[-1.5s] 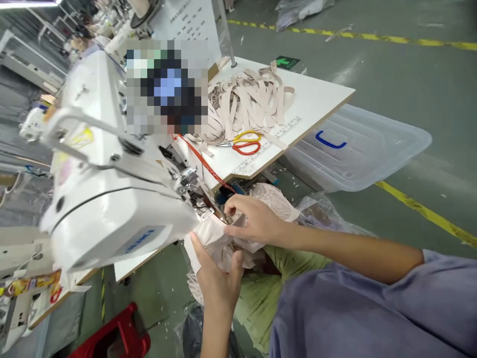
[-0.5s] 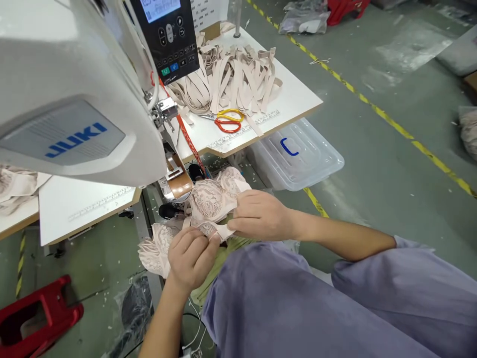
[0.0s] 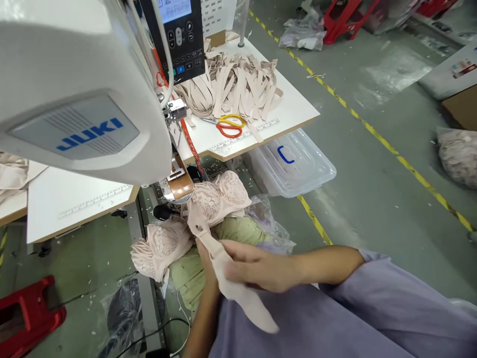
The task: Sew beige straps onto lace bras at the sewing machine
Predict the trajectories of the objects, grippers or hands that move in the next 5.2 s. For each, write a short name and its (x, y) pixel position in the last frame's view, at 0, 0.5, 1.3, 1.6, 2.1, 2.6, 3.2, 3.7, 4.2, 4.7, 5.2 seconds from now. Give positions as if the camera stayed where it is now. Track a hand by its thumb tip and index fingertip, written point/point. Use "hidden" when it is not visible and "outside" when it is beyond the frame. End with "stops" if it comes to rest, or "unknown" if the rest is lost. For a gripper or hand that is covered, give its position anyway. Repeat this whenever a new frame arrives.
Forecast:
beige lace bra: (215, 249) (223, 198) (165, 264) (256, 265) (236, 233) (221, 229) (201, 215) (211, 218) (202, 209) (201, 219) (197, 207)
beige strap: hidden hidden hidden hidden (206, 81) (221, 113) (198, 163) (199, 160) (186, 175) hidden hidden
right hand: (225, 248)/(218, 252) (289, 160)/(293, 164) (175, 284)/(175, 275) (254, 265)/(261, 271) (206, 87)/(208, 90) (220, 119)/(219, 120) (192, 173)/(196, 177) (194, 165)/(199, 168) (180, 165)/(188, 166) (169, 164)/(170, 165) (172, 162)/(179, 162)

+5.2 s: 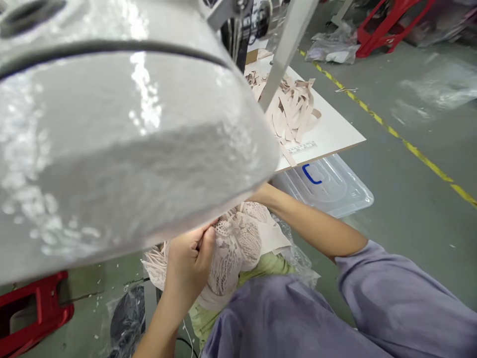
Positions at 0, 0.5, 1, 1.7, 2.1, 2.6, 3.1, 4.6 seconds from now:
beige lace bra: (235, 247) (239, 246) (237, 249) (238, 244) (241, 241) (237, 241) (235, 239) (244, 229)
left hand: (211, 230)/(217, 218) (219, 239)/(227, 228) (211, 227)/(216, 217) (210, 229)/(215, 217) (210, 227)/(215, 217) (204, 234)/(209, 225) (203, 233)/(204, 225) (231, 233)/(224, 211)
right hand: (207, 188)/(214, 188) (205, 190)/(216, 188) (207, 189)/(216, 186) (207, 189)/(220, 188) (209, 188)/(214, 187) (203, 189)/(205, 186) (206, 186)/(208, 185) (211, 182)/(208, 180)

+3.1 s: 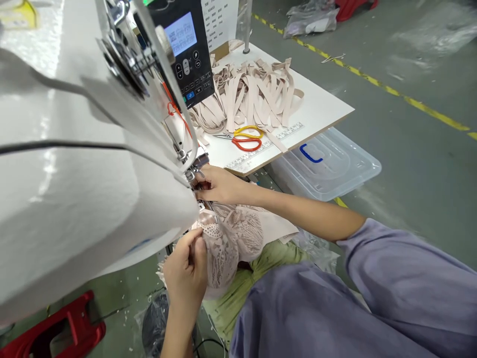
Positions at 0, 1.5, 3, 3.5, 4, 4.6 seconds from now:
beige lace bra: (230, 242) (235, 230) (226, 246) (322, 246) (267, 274) (252, 273)
beige strap: hidden hidden hidden (278, 166) (329, 184) (245, 275)
left hand: (197, 242)/(198, 233) (224, 237)/(213, 216) (192, 238)/(196, 256) unknown
right hand: (193, 195)/(194, 194) (198, 189)/(194, 189) (195, 192)/(193, 191) (300, 166)/(299, 167) (390, 105)/(389, 120) (247, 277)/(247, 270)

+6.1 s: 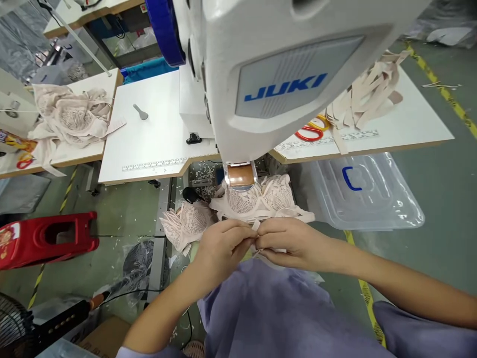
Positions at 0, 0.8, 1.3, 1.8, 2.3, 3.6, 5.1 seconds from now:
beige lace bra: (265, 244) (271, 215) (278, 213) (274, 224) (279, 218) (281, 223) (271, 195)
beige strap: (256, 229) (251, 227) (256, 224) (259, 207) (269, 210) (272, 210) (245, 174)
left hand: (251, 237)/(259, 238) (244, 224)/(244, 233) (253, 218)/(254, 218) (245, 212)/(250, 211) (257, 217)/(262, 217) (257, 216)/(263, 216) (224, 183)/(239, 172)
right hand: (263, 248)/(263, 256) (256, 238)/(253, 240) (266, 229)/(265, 238) (268, 208)/(263, 212) (276, 212)/(269, 216) (275, 215)/(268, 218) (257, 170)/(247, 168)

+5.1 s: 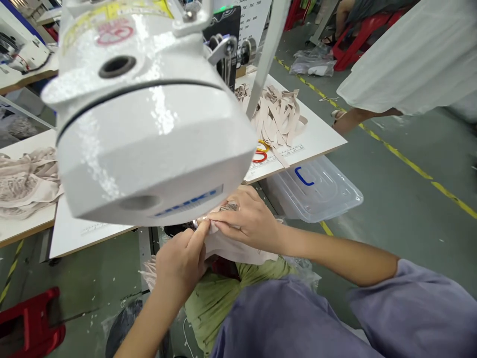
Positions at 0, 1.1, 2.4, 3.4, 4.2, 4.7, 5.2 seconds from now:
beige lace bra: (238, 241) (243, 228) (239, 230) (225, 255) (244, 254) (242, 268) (234, 274)
beige strap: (211, 223) hidden hidden (200, 243) (210, 237) (203, 248) (207, 253)
red and yellow scissors: (259, 151) (259, 151) (259, 151) (259, 151) (259, 151) (261, 171) (240, 264)
left hand: (194, 236)/(205, 221) (206, 228)/(210, 221) (200, 233)/(194, 225) (196, 252)/(201, 253) (209, 247)/(211, 259) (205, 251)/(214, 257) (209, 257)/(218, 261)
right hand: (220, 218)/(210, 217) (218, 202)/(203, 197) (223, 206)/(216, 188) (203, 257)/(203, 254) (230, 212)/(223, 211) (263, 177)/(261, 169) (246, 267)/(236, 250)

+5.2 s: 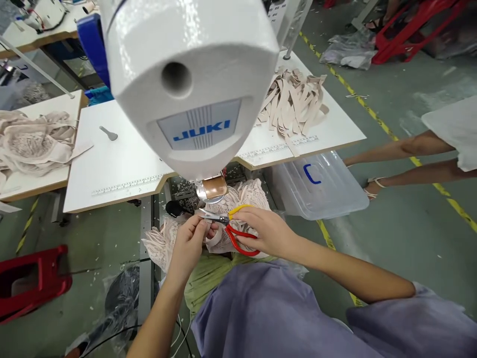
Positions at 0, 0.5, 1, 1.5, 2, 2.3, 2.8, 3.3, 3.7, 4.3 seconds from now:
beige lace bra: (227, 237) (224, 234) (225, 232) (239, 226) (247, 224) (245, 203) (244, 197) (242, 197) (239, 197) (248, 196)
beige strap: (205, 217) (203, 212) (198, 207) (204, 211) (239, 195) (223, 181) hidden hidden hidden hidden
red and yellow scissors: (235, 227) (235, 229) (240, 223) (258, 129) (263, 124) stops
left hand: (207, 220)/(214, 225) (204, 215)/(206, 225) (199, 212)/(202, 221) (196, 212)/(200, 208) (231, 206)/(231, 227) (217, 202)/(216, 193) (209, 194)/(210, 185) (206, 196)/(207, 187) (204, 198)/(205, 190) (217, 196)/(218, 190)
right hand: (239, 235)/(232, 220) (242, 242)/(235, 224) (245, 229)/(238, 218) (254, 145)/(252, 139) (243, 195)/(236, 204) (225, 170)/(231, 172) (216, 158)/(217, 158) (213, 158)/(215, 158) (216, 160)/(215, 162) (221, 158)/(222, 160)

